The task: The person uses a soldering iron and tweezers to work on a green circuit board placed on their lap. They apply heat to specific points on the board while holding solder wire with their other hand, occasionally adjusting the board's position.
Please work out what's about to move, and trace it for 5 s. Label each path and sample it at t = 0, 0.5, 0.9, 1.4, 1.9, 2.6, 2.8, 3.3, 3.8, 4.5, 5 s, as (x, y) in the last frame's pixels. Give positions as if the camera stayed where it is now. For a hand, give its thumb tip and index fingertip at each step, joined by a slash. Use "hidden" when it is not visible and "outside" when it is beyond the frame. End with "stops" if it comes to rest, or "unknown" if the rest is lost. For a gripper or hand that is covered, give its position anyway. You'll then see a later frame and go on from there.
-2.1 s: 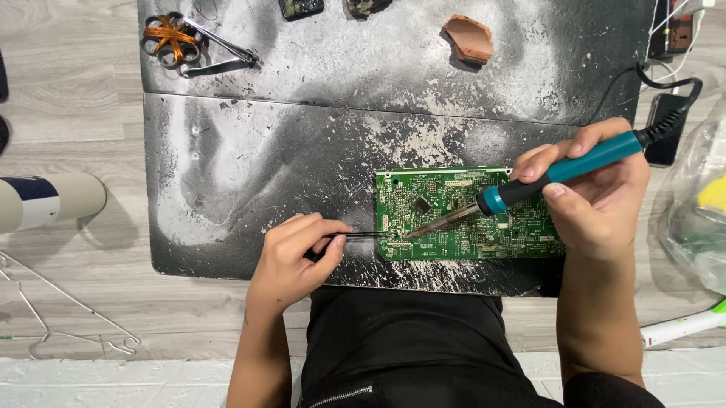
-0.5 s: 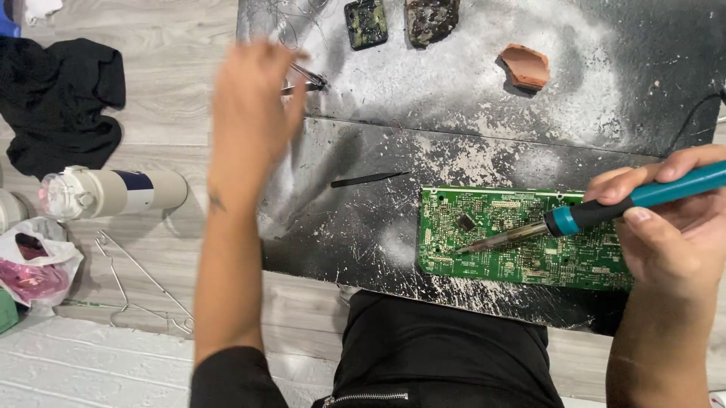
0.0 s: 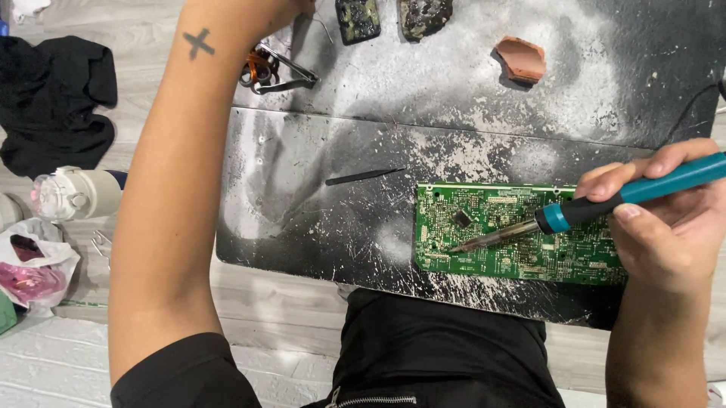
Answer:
teal and black soldering iron: (555, 219) (558, 220) (553, 215) (549, 214) (550, 214) (549, 218) (539, 218) stops
loose coil of solder wire: (314, 102) (348, 171) (374, 223) (364, 207) (284, 202) (321, 206) stops
right hand: (623, 208)/(658, 176) (626, 206)/(661, 177) (618, 202)/(656, 172) (613, 200)/(650, 170) (616, 200)/(650, 172) (618, 209)/(644, 177) (603, 207)/(632, 177) stops

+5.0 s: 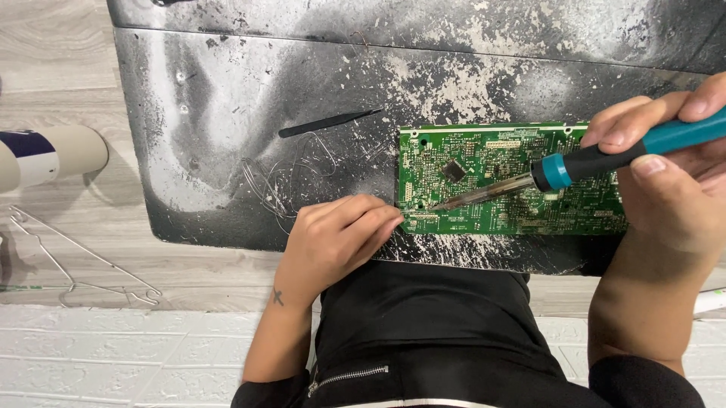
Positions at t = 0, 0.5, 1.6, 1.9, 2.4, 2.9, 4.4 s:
loose coil of solder wire: (270, 190) (235, 194) (227, 185) (243, 191) (248, 190) (246, 188) (246, 194)
left hand: (399, 218)/(392, 216) (348, 214)/(341, 207) (346, 214)/(349, 211) (378, 221)/(378, 217) (389, 215)/(383, 215) (391, 212)/(385, 214) (394, 221)/(390, 216)
right hand: (642, 160)/(689, 118) (644, 155)/(688, 115) (645, 158)/(683, 114) (652, 159)/(687, 116) (650, 159)/(649, 137) (649, 161)/(669, 121) (642, 160)/(682, 118)

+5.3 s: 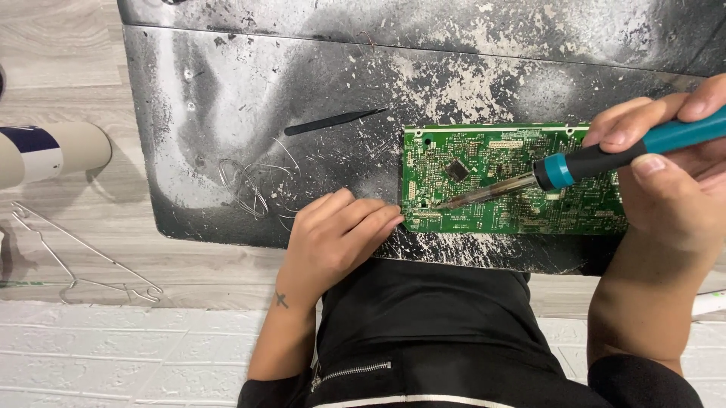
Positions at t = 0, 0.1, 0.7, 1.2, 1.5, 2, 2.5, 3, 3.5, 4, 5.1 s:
loose coil of solder wire: (252, 189) (251, 188) (205, 177) (197, 130) (199, 132) (232, 158) (241, 159) stops
left hand: (399, 216)/(395, 212) (395, 217)/(391, 212) (324, 190)/(318, 192) (315, 159)/(305, 161) (318, 159)/(311, 164) (385, 211)/(379, 207) (399, 212)/(392, 208) (400, 212)/(393, 206) (399, 212)/(395, 207) stops

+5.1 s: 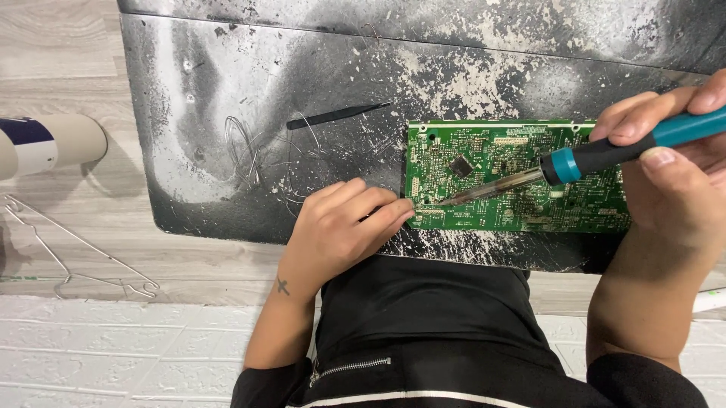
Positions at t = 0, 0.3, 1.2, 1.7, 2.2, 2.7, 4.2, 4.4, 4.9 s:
loose coil of solder wire: (247, 153) (248, 154) (248, 152) (247, 151) (247, 151) (249, 153) (252, 154) (249, 153) (218, 153)
left hand: (409, 210)/(405, 207) (410, 211)/(403, 207) (405, 218)/(403, 210) (375, 212)/(394, 203) (366, 208)/(379, 206) (376, 213)/(390, 206) (382, 213)/(397, 207) (373, 211)/(383, 207) (330, 187)/(339, 189)

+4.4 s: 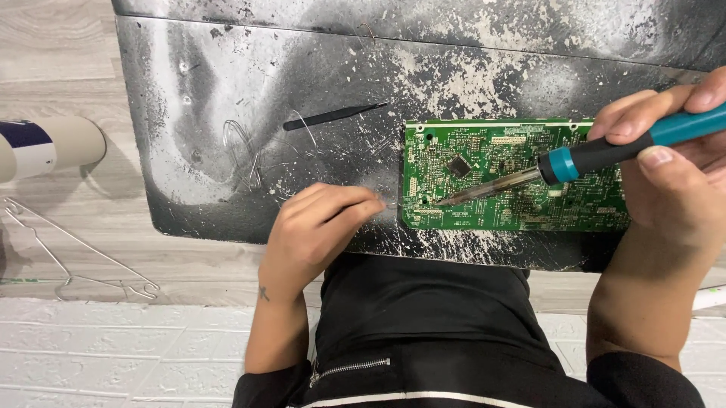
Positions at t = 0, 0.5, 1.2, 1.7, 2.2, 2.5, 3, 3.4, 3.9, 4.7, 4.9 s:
black tweezers: (334, 116) (334, 116) (334, 116) (342, 122) (343, 123) (346, 123) (373, 193) (386, 195) stops
loose coil of solder wire: (245, 154) (214, 154) (207, 72) stops
left hand: (369, 211)/(380, 208) (326, 188)/(335, 191) (316, 69)/(307, 32) (339, 126)/(333, 119) (338, 127)/(337, 122) (333, 120)/(338, 123) (373, 194)/(372, 180) (384, 198)/(384, 191) (382, 198)/(386, 192) (375, 199)/(383, 194) (376, 200)/(383, 194)
right hand: (649, 151)/(690, 108) (648, 151)/(688, 110) (649, 152)/(691, 113) (652, 155)/(688, 111) (656, 157)/(695, 113) (651, 157)/(691, 113) (651, 152)/(688, 110) (649, 153)/(682, 111) (649, 153)/(668, 118) (649, 152)/(636, 140) (649, 148)/(632, 138)

